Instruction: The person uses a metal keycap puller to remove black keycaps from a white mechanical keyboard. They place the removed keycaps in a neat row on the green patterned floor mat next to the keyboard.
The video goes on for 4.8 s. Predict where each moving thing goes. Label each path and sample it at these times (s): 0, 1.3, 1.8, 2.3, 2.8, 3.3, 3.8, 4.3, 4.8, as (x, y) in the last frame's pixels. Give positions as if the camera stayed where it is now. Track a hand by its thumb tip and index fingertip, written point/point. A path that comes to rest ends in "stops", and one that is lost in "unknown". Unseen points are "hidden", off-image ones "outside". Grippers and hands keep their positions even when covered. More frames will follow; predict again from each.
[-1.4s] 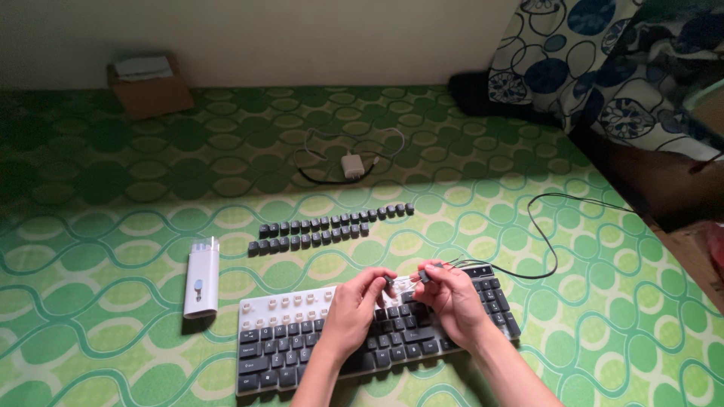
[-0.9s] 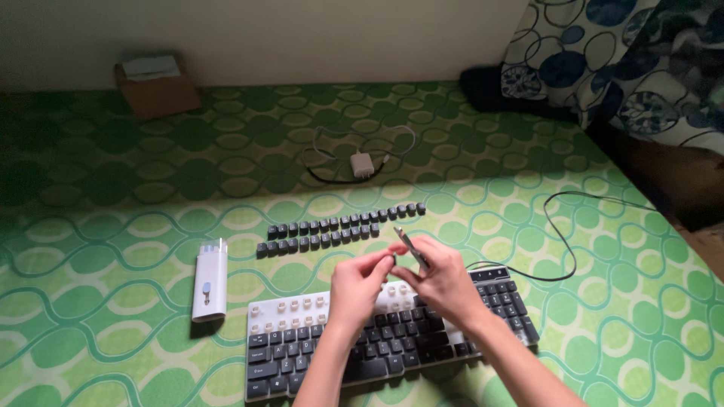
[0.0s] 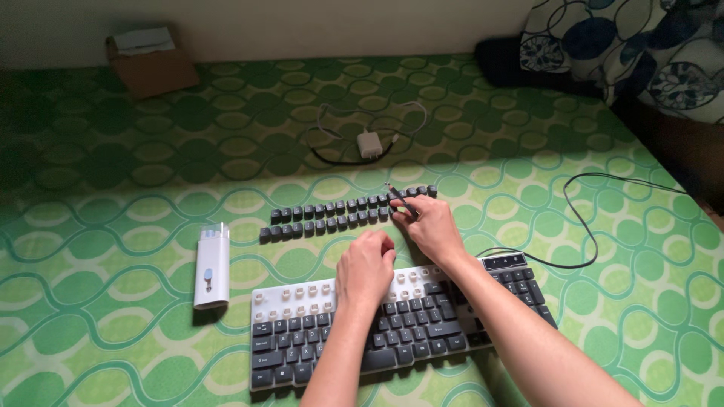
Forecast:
metal keycap puller with black handle: (404, 201) (481, 264) (477, 286) (482, 290) (467, 296) (467, 298) (481, 290) (488, 290) (465, 272)
wide black keycap: (436, 287) (436, 287) (436, 287) (436, 287) (436, 287) (438, 300) (443, 298) (429, 302) (425, 285)
left hand: (392, 252)/(388, 248) (406, 271)/(407, 264) (453, 314)/(447, 298) (450, 317)/(445, 302) (444, 319)/(437, 304) (446, 317)/(434, 299) (452, 315)/(440, 298) (446, 310)/(447, 295) (422, 295)/(421, 274)
right hand: (396, 215)/(394, 200) (460, 270)/(461, 268) (460, 289)/(465, 288) (465, 294)/(470, 289) (452, 298)/(457, 295) (453, 309)/(452, 295) (462, 297)/(461, 288) (471, 294)/(464, 287) (447, 302)/(446, 278)

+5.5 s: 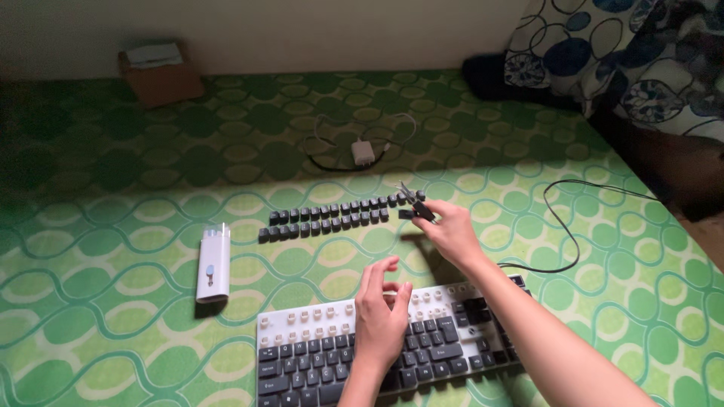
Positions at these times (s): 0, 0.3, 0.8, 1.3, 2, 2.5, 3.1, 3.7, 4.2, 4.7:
metal keycap puller with black handle: (422, 209) (407, 203) (406, 201) (433, 193) (476, 261) (471, 287) (486, 289) (492, 287) (474, 283) (482, 279)
left hand: (407, 284)/(397, 258) (401, 284)/(402, 268) (397, 278)/(401, 268) (405, 226)/(403, 215) (452, 286)/(459, 262) (446, 294)/(450, 286) (454, 309)/(449, 297) (443, 297)/(447, 283) (446, 303)/(451, 282) (438, 296)/(450, 281)
right hand: (416, 219)/(419, 206) (408, 213)/(407, 199) (406, 212)/(406, 195) (435, 201)/(424, 196) (465, 273)/(466, 256) (457, 295)/(463, 280) (472, 289)/(466, 289) (480, 283)/(466, 280) (474, 278)/(464, 274) (478, 274)/(467, 277)

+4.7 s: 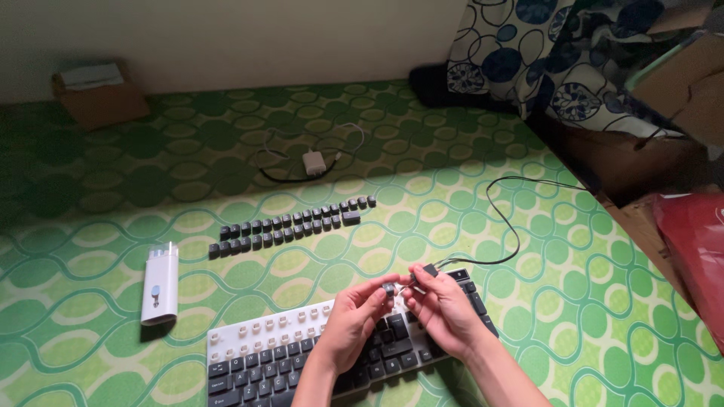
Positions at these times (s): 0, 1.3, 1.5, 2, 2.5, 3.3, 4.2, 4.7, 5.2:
metal keycap puller with black handle: (428, 272) (401, 222) (382, 207) (376, 206) (380, 207) (427, 258) (442, 276) (448, 279) (431, 276)
small black keycap: (389, 289) (385, 226) (368, 212) stops
small black keycap: hidden hidden hidden hidden hidden (407, 294) (412, 295) (401, 287) (387, 287)
left hand: (384, 293)/(397, 277) (372, 278)/(368, 265) (373, 278)/(373, 267) (368, 272)/(374, 267) (370, 273)/(376, 271) (415, 299)/(405, 286) (416, 305)/(403, 293) (401, 290)/(395, 286) (394, 292)/(394, 282)
right hand: (423, 269)/(414, 272) (389, 232)/(389, 219) (372, 216)/(372, 204) (365, 214)/(364, 201) (366, 214)/(367, 200) (413, 261)/(421, 258) (433, 279)/(427, 275) (437, 279)/(430, 276) (424, 282)/(415, 276)

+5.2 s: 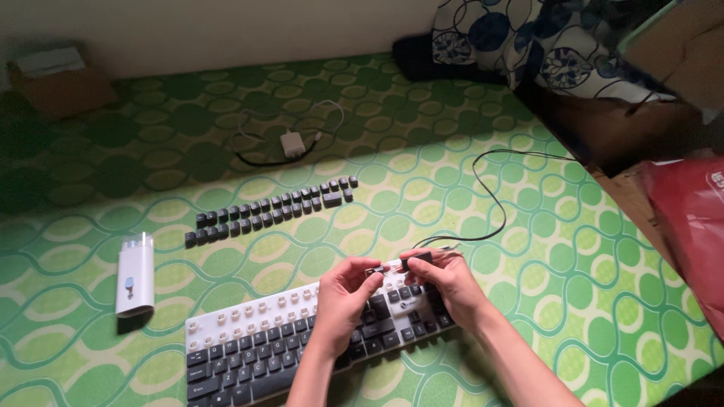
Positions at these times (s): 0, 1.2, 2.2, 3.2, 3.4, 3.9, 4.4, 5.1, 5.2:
metal keycap puller with black handle: (421, 259) (396, 257) (381, 263) (368, 266) (396, 202) (375, 187) (370, 192) (434, 201) (440, 220)
small black keycap: (374, 271) hidden (365, 266) (375, 216) (376, 207) (362, 192) stops
left hand: (382, 277)/(381, 266) (350, 272)/(357, 245) (359, 265)/(361, 241) (350, 259)/(356, 241) (352, 261)/(343, 239) (359, 263)/(352, 239) (363, 264)/(357, 239) (377, 274)/(378, 257) (384, 274)/(383, 257)
right hand: (413, 265)/(404, 260) (380, 268)/(373, 257) (364, 278)/(362, 253) (374, 271)/(357, 250) (384, 208)/(381, 198) (368, 195)/(366, 183) (366, 194)/(363, 187) (414, 190)/(405, 205) (418, 215)/(419, 221)

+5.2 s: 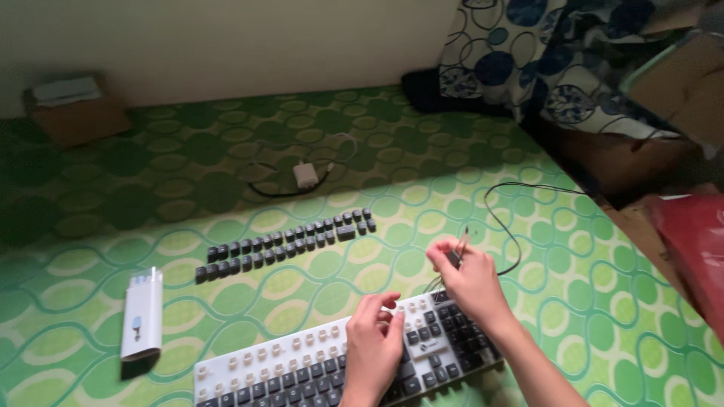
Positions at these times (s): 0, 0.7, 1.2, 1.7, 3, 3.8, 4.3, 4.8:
metal keycap puller with black handle: (456, 256) (444, 294) (446, 295) (461, 292) (463, 297) (468, 295) (449, 287) (431, 264)
small black keycap: (430, 317) (430, 317) (428, 313) (436, 309) (424, 319) (425, 316) (404, 301) (405, 271)
left hand: (400, 312)/(398, 293) (432, 321)/(422, 307) (431, 321)/(418, 307) (434, 320)/(419, 307) (433, 322)/(432, 310) (430, 320)/(427, 309) (402, 304)/(393, 272) (396, 299)/(372, 254)
right hand: (434, 250)/(433, 256) (429, 296)/(432, 289) (436, 304)/(431, 293) (454, 299)/(445, 291) (454, 301)/(447, 295) (469, 290)/(457, 293) (437, 292)/(429, 295) (412, 278)/(411, 265)

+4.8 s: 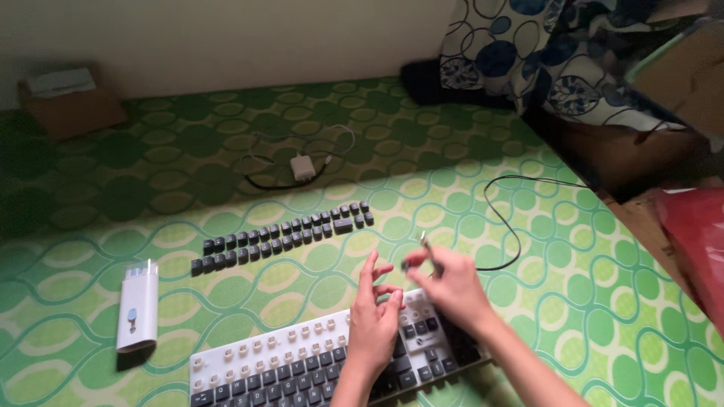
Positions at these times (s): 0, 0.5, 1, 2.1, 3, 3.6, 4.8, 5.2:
metal keycap puller with black handle: (433, 259) (394, 203) (394, 204) (477, 283) (463, 295) (486, 297) (483, 296) (480, 296)
small black keycap: (406, 266) (379, 211) (377, 211) (385, 217) stops
left hand: (397, 294)/(372, 248) (400, 296)/(410, 288) (400, 295)/(410, 290) (447, 321)/(437, 295) (445, 317)/(433, 302) (441, 311)/(434, 295) (454, 320)/(442, 306) (450, 323)/(447, 306)
right hand: (413, 273)/(412, 260) (383, 216)/(382, 203) (381, 216)/(380, 203) (462, 278)/(463, 275) (450, 297)/(448, 292) (467, 293)/(461, 289) (467, 298)/(459, 295) (465, 297)/(457, 295)

